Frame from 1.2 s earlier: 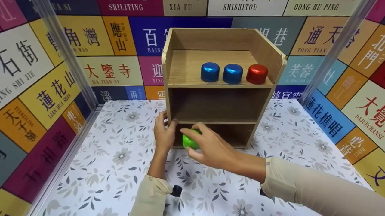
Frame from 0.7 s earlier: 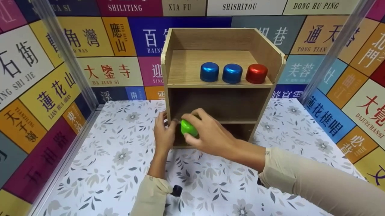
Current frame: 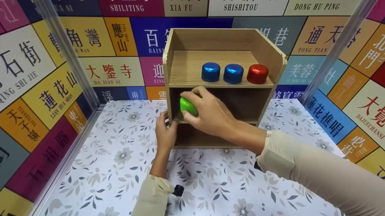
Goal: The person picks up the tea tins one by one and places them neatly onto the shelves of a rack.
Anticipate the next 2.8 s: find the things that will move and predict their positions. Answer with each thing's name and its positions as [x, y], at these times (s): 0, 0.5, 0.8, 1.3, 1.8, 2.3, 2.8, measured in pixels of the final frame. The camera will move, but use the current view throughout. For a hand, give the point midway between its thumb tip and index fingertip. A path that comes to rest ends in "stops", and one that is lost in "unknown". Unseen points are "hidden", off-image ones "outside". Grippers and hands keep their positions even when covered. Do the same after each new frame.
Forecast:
green tea tin: [189, 107] [187, 96] [185, 91] [185, 79] [185, 74] stops
right hand: [187, 101] [184, 91] [182, 86] [182, 74] [182, 69] stops

